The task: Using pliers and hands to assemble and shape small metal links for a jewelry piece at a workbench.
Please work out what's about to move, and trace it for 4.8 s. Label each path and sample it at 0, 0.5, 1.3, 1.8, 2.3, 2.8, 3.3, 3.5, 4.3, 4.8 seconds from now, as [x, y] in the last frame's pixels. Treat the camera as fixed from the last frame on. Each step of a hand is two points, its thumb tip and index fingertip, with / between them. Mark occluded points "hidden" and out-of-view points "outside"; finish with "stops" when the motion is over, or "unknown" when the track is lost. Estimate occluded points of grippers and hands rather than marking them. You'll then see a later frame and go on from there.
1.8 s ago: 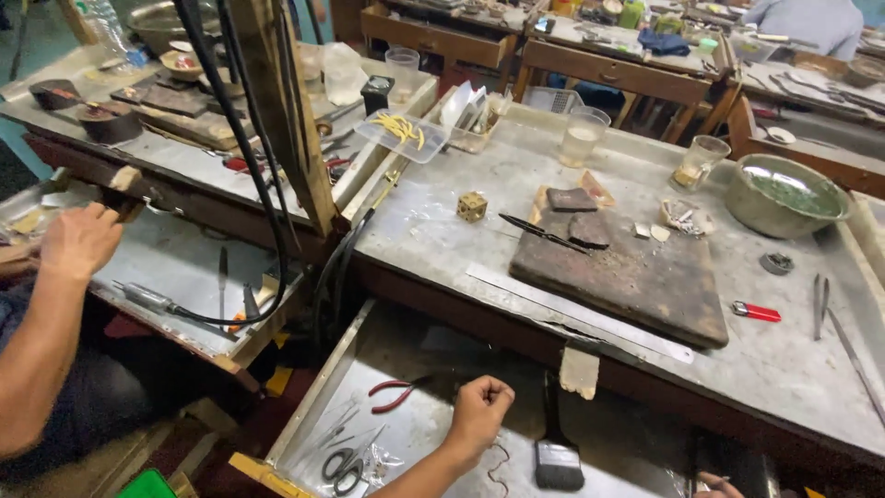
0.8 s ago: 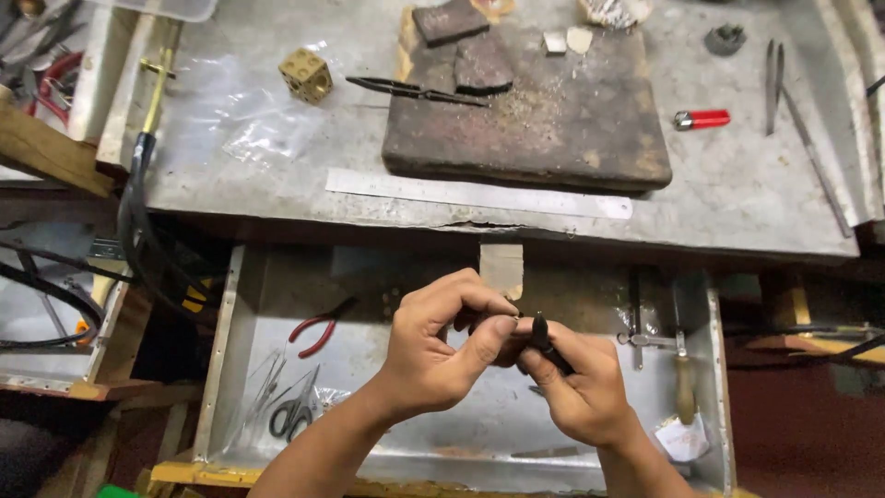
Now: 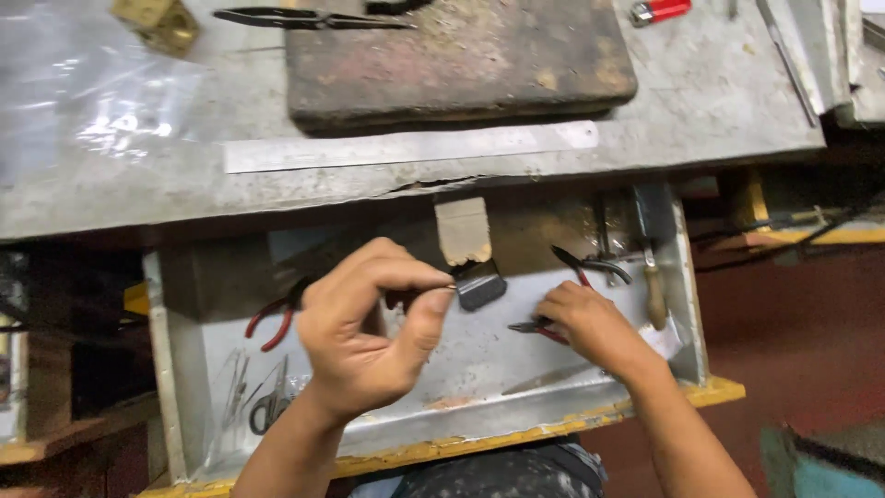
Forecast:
red-handled flat-nose pliers: [542, 329] [572, 312] [510, 301] [509, 295] [518, 317] [525, 330] [536, 285] [539, 322] stops
short thin metal chain: [454, 288] [464, 292] [499, 295] [499, 291] [507, 319] [515, 336] [422, 311] [364, 291] [322, 305] [362, 291]
left hand: [442, 286]/[444, 282] [449, 296]/[456, 294] [489, 299]/[488, 294] [485, 300]/[485, 290] [500, 314]/[499, 314] [506, 324]/[506, 338] [411, 306]/[417, 309] [349, 290]/[359, 298] [304, 304]/[316, 317] [348, 291]/[356, 299]
right hand: [551, 328]/[534, 316] [516, 349]/[534, 299] [492, 297]/[482, 277] [512, 277]/[489, 268] [516, 302]/[492, 315] [506, 318]/[501, 342] [532, 298]/[534, 297] [539, 282]/[534, 269] [496, 54]/[497, 58] [553, 48]/[572, 24]

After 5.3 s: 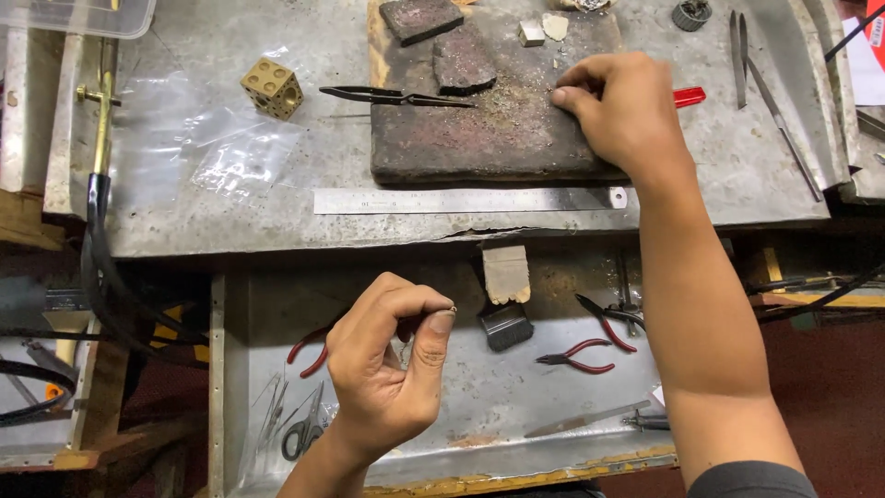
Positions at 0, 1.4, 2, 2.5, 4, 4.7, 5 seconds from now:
short thin metal chain: [452, 308] [522, 321] [522, 320] [523, 320] [519, 321] [486, 325] [485, 322]
left hand: [440, 309]/[445, 316] [518, 322]/[515, 315] [521, 323]/[518, 316] [514, 315]/[511, 316] [511, 326]/[513, 321] [505, 324]/[503, 331] [504, 321]/[501, 335]
right hand: [557, 92]/[558, 91] [530, 326]/[545, 315] [529, 328]/[555, 321] [529, 326]/[564, 333] [529, 319]/[528, 313] [526, 311]/[521, 320] [516, 306]/[518, 320]

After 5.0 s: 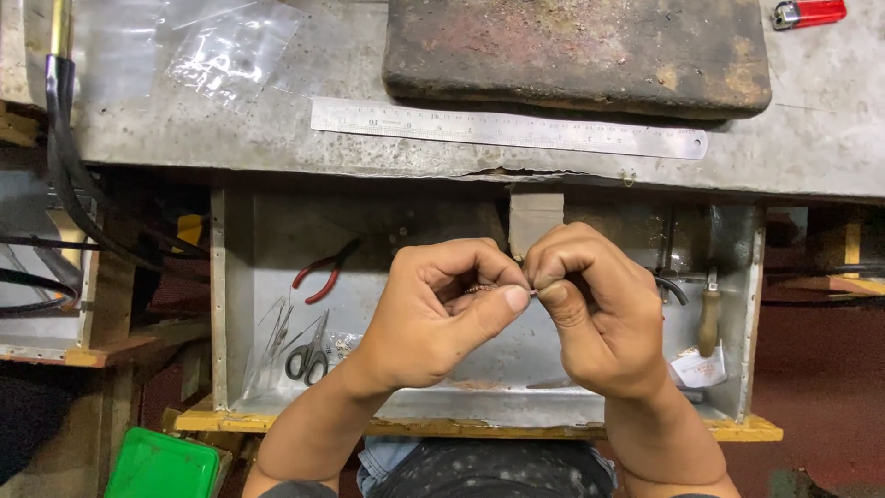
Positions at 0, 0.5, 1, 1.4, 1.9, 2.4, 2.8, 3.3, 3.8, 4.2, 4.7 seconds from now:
pliers with black and red handles: [668, 286] [668, 286] [648, 271] [571, 386] [577, 360] [582, 357] [586, 350] [591, 349] [602, 349] [605, 357] [605, 365]
short thin metal chain: [501, 289] [513, 289] [530, 355] [539, 382] [566, 359] [571, 360] [573, 350] [579, 353] [592, 354] [588, 358] [590, 366]
left hand: [525, 291]/[519, 307] [506, 290]/[501, 306] [520, 353]/[522, 365] [527, 382]/[530, 390] [584, 374]/[567, 367] [589, 371]/[569, 365] [590, 366]/[568, 360] [594, 372]/[569, 370] [604, 367]/[586, 354] [604, 366]/[592, 354] [602, 376]/[593, 368]
right hand: [543, 278]/[542, 292] [693, 236]/[688, 237] [656, 277]/[640, 260] [560, 372]/[529, 343] [556, 358]/[534, 336] [559, 357]/[539, 334] [568, 350]/[547, 333] [573, 349]/[552, 328] [579, 348]/[560, 330] [577, 357]/[558, 339] [576, 369]/[558, 345]

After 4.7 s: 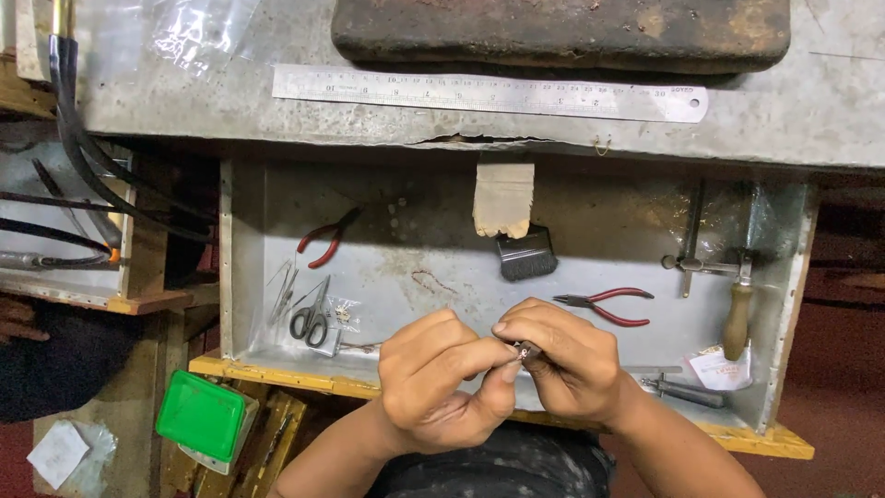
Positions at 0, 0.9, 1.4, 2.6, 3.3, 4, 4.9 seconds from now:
pliers with black and red handles: [530, 351] [531, 352] [530, 347] [533, 342] [542, 343] [607, 369] [559, 332]
short thin metal chain: [520, 351] [525, 357] [523, 350] [525, 345] [536, 347] [515, 381] [470, 317]
left hand: [510, 363]/[512, 354] [513, 376]/[513, 352] [509, 380]/[509, 348] [493, 347]/[508, 348] [517, 353]/[522, 345] [499, 384]/[503, 383] [453, 318]/[460, 324]
right hand: [516, 354]/[503, 327] [519, 353]/[500, 325] [522, 346]/[502, 319] [532, 330]/[514, 328] [535, 336]/[523, 325] [572, 372]/[564, 336] [488, 319]/[497, 310]

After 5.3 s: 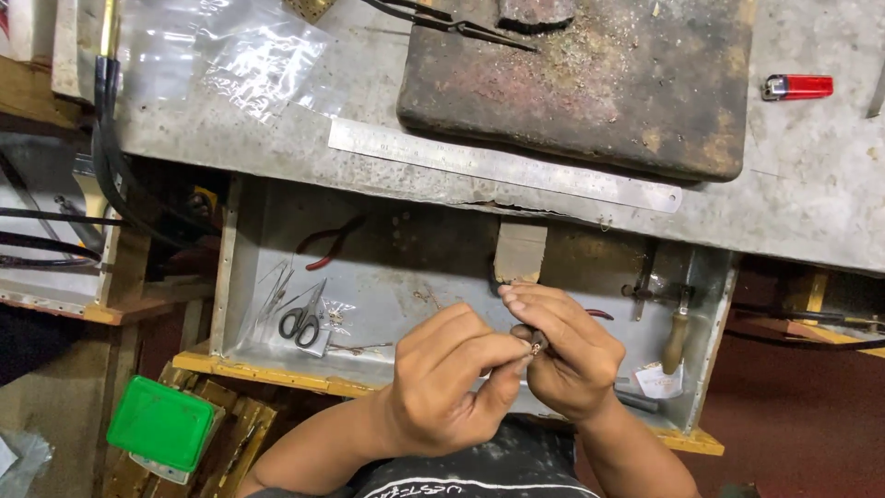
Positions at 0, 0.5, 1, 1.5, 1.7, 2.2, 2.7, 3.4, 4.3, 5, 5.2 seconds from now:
pliers with black and red handles: [539, 340] [549, 344] [557, 349] [556, 347] [556, 340] [605, 357] [594, 346] [587, 344] [567, 289] [595, 291] [595, 291]
short thin metal chain: [532, 350] [544, 352] [553, 361] [554, 360] [548, 350] [534, 342] [532, 346] [515, 329] [487, 310] [454, 303] [452, 304]
left hand: [520, 363]/[522, 354] [536, 369]/[533, 353] [546, 377]/[542, 360] [549, 376]/[543, 358] [548, 361]/[538, 349] [544, 343]/[540, 337] [535, 345]/[535, 346] [534, 339]/[533, 322] [502, 310]/[504, 316] [454, 309]/[456, 315] [451, 311]/[451, 318]
right hand: [519, 325]/[514, 309] [526, 325]/[523, 308] [537, 325]/[536, 314] [542, 339]/[537, 321] [535, 345]/[537, 313] [554, 348]/[554, 336] [550, 338]/[548, 334] [542, 329]/[544, 323] [574, 301]/[574, 296] [651, 53]/[648, 47] [647, 51]/[646, 43]

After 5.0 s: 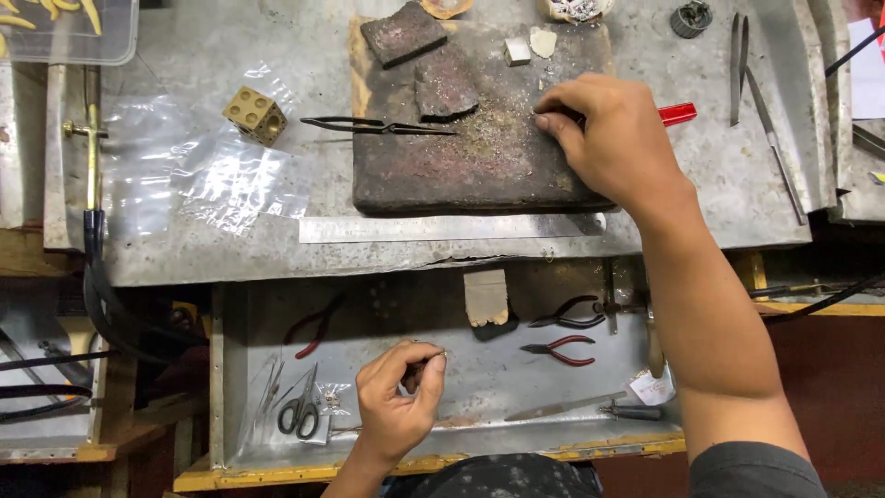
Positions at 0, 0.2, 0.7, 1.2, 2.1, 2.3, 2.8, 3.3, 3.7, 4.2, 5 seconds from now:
red-handled flat-nose pliers: [559, 350] [559, 350] [559, 350] [559, 350] [559, 350] [559, 350] [559, 350] [547, 345] [520, 393] [500, 385] [508, 381]
short thin metal chain: [440, 354] [438, 355] [449, 347] hidden hidden [486, 279] stops
tiny metal link: hidden hidden [529, 173] [543, 327] [567, 344] [603, 333] [581, 355] [491, 378] [503, 389] [505, 390] [507, 383]
left hand: [439, 358]/[442, 364] [437, 361]/[438, 368] [450, 350]/[451, 356] [510, 349]/[497, 335] [506, 304]/[501, 305] [643, 295]/[626, 302] [582, 353]/[589, 350] [486, 381]/[483, 376] [495, 395]/[497, 386] stops
right hand: [544, 118]/[540, 114] [539, 118]/[537, 112] [540, 173]/[544, 173] [547, 328]/[544, 338] [571, 349]/[566, 349] [612, 334]/[608, 339] [589, 347]/[583, 341] [563, 344]/[540, 330] [532, 420]/[511, 376] [510, 390]/[500, 369] [517, 384]/[501, 365]

